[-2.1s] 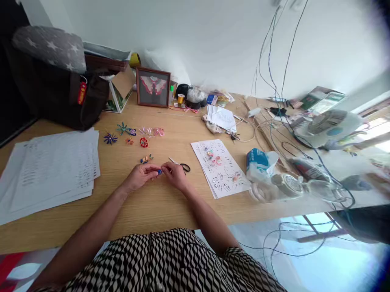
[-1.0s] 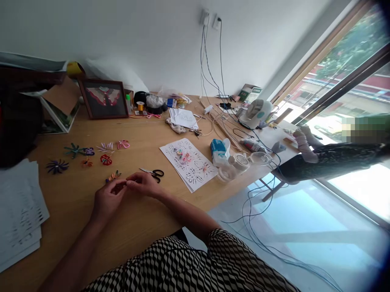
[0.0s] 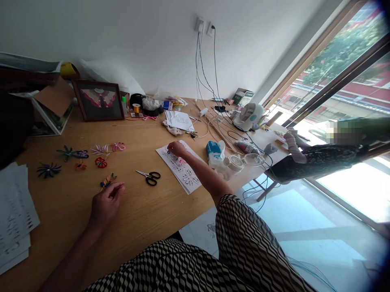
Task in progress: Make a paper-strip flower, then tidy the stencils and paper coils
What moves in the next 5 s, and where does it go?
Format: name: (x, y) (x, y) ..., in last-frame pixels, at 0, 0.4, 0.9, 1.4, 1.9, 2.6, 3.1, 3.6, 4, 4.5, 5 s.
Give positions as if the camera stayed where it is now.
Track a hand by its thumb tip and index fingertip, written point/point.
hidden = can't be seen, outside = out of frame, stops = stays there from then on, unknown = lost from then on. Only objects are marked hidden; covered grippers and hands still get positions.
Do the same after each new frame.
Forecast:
orange paper coil: hidden hidden hidden hidden hidden hidden hidden (184, 143) (177, 134) (127, 183) (121, 183)
right hand: (170, 150)/(168, 149) (181, 156)/(179, 156) (185, 159)/(183, 160) (184, 157)/(183, 158) (180, 161)/(177, 162) (179, 159)/(176, 157) (187, 156)/(183, 155) (185, 143)/(184, 143) (176, 135)/(174, 132) (125, 183)/(123, 186) (130, 188)/(129, 192)

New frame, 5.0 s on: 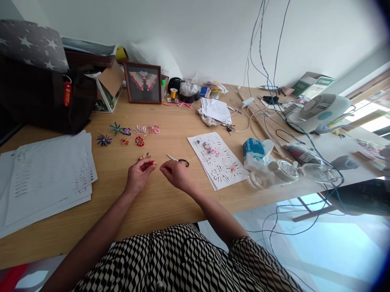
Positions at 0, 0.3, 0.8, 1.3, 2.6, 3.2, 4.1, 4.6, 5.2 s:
orange paper coil: (154, 163) (161, 168) (157, 164) (155, 164) (162, 170) (162, 171) (157, 165) stops
left hand: (158, 165)/(154, 161) (163, 172)/(162, 166) (160, 166)/(155, 164) (157, 166)/(153, 162) (164, 173)/(162, 168) (164, 173)/(162, 169) (159, 167)/(154, 164) (158, 167)/(155, 163) (160, 170)/(158, 163)
right hand: (161, 169)/(160, 172) (163, 161)/(162, 165) (158, 170)/(158, 171) (158, 172)/(158, 173) (163, 165)/(162, 167) (163, 165)/(162, 167) (158, 173)/(158, 174) (160, 170)/(159, 172) (157, 168)/(158, 168)

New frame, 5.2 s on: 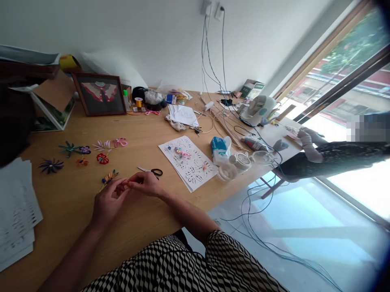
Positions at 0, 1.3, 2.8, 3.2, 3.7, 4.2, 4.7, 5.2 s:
orange paper coil: (127, 183) (183, 154) hidden hidden hidden hidden hidden hidden
red paper coil: hidden hidden (119, 180) (111, 182) (109, 178) (123, 182) stops
left hand: (130, 187)/(126, 179) (123, 184)/(123, 181) (122, 183)/(118, 179) (113, 179)/(109, 176) (107, 179)/(110, 179) (121, 183)/(121, 184) (126, 185)/(125, 180) (125, 184)/(122, 180)
right hand: (125, 185)/(127, 185) (185, 155)/(184, 154) (125, 186)/(126, 187) (124, 194)/(126, 199) (137, 183)/(137, 186) (120, 185)/(120, 183) (126, 180)/(127, 187) (125, 187)/(126, 191)

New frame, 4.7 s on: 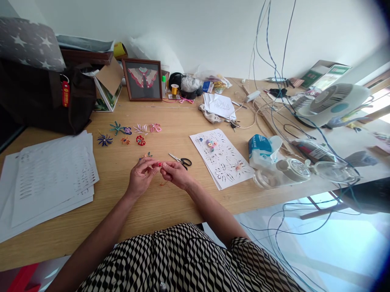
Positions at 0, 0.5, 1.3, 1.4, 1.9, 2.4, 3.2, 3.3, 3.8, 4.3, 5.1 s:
right hand: (162, 164)/(161, 171) (158, 170)/(158, 173) (165, 163)/(164, 166) (166, 163)/(165, 167) (166, 163)/(164, 167) (165, 164)/(163, 168) (161, 173)/(161, 177) (160, 172)/(161, 176) (159, 173)/(158, 176) (159, 170)/(161, 173) (158, 166)/(159, 166)

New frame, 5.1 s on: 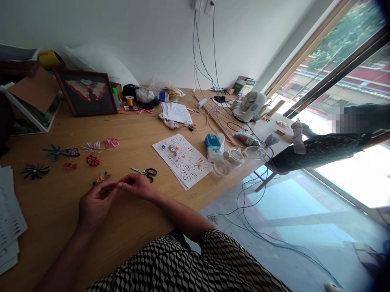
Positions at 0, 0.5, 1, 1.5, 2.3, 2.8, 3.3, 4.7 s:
red paper coil: (116, 186) (142, 162) (179, 149) hidden hidden hidden hidden hidden
left hand: (120, 187)/(115, 183) (114, 187)/(113, 180) (114, 188)/(114, 182) (93, 182)/(92, 178) (88, 183)/(90, 180) (92, 184)/(92, 180) (94, 184)/(94, 180) (96, 187)/(104, 178)
right hand: (117, 185)/(119, 185) (143, 162)/(141, 163) (180, 152)/(178, 150) (182, 151)/(180, 152) (181, 155)/(182, 156) (182, 142)/(183, 141) (182, 151)/(179, 151) (144, 174)/(142, 175)

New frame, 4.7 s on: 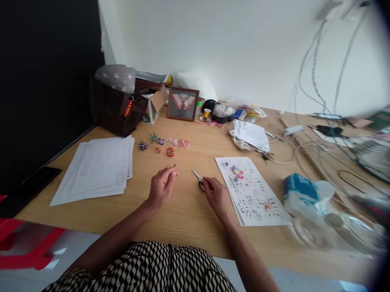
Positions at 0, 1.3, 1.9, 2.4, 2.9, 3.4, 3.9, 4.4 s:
black smartphone: (32, 190) (37, 181) (36, 182) (35, 182) hidden hidden hidden hidden
left hand: (174, 173)/(179, 168) (49, 186)/(24, 189) (49, 184)/(25, 194) (48, 182)/(17, 189) unknown
right hand: (205, 181)/(201, 180) (209, 184)/(208, 182) (208, 184)/(208, 182) (208, 183)/(207, 182) (210, 181)/(206, 179) (255, 173)/(250, 172) (246, 175)/(245, 175) (246, 170)/(243, 170)

